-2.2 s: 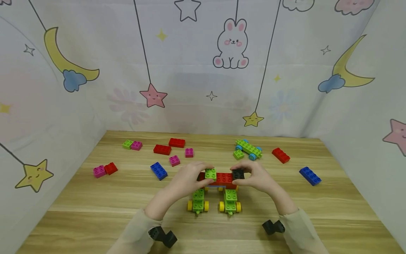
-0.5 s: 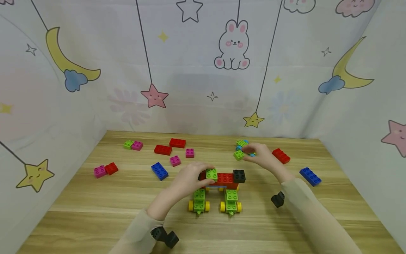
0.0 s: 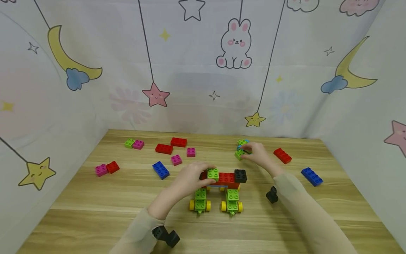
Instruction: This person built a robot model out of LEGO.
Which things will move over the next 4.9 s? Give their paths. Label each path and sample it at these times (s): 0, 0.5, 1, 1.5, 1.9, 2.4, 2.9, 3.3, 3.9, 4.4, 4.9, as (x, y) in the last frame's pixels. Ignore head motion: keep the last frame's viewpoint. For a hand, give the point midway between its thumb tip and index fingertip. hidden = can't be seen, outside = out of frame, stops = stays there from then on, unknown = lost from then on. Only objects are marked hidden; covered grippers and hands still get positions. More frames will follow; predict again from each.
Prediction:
small lime green square brick: (240, 154) (240, 155) (239, 155) (240, 156) (240, 156) (239, 157) (239, 157) (238, 150) (228, 161) (225, 171) (224, 174)
right hand: (236, 152) (235, 153) (236, 154) (234, 155) (234, 155) (233, 155) (233, 155) (232, 150) (222, 161) (219, 169) (217, 173)

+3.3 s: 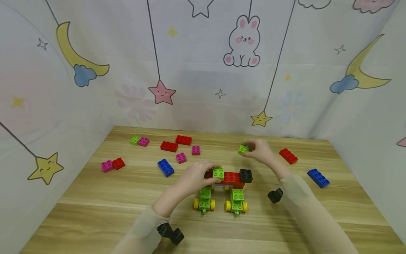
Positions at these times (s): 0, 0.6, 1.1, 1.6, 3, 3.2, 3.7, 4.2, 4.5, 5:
small lime green square brick: (244, 150) (234, 161) (231, 170) (230, 173) stops
right hand: (237, 149) (228, 160) (224, 169) (223, 172) (222, 173) (222, 173) (222, 173) (224, 173) stops

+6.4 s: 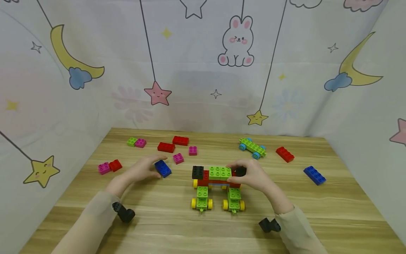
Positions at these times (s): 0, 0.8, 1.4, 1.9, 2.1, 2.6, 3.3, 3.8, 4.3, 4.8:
blue rectangular brick: (162, 169) (163, 169) (162, 169) (164, 164) (167, 161) (188, 159) (216, 166) (221, 168) stops
left hand: (162, 166) (164, 168) (163, 169) (165, 164) (168, 161) (189, 159) (216, 167) (217, 167) (215, 167) (214, 169)
right hand: (223, 172) (223, 172) (223, 172) (223, 173) (222, 173) (223, 171) (221, 164) (223, 166) stops

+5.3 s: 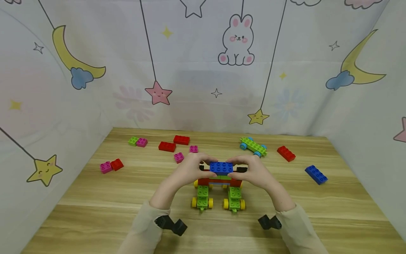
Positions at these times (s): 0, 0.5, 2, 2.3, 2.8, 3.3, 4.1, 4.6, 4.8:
right hand: (223, 167) (223, 168) (223, 168) (223, 168) (228, 165) (265, 154) (305, 163) (308, 171) (308, 172)

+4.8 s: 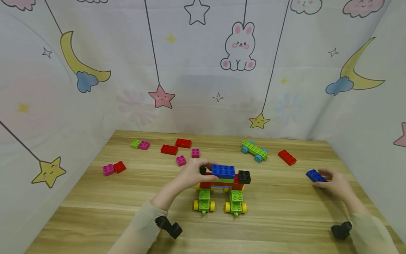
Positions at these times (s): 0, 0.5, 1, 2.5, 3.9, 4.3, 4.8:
blue rectangular brick: (317, 178) (316, 178) (309, 167) (228, 157) (223, 167) stops
right hand: (309, 176) (310, 176) (303, 166) (224, 156) (219, 165) (223, 164) (224, 165)

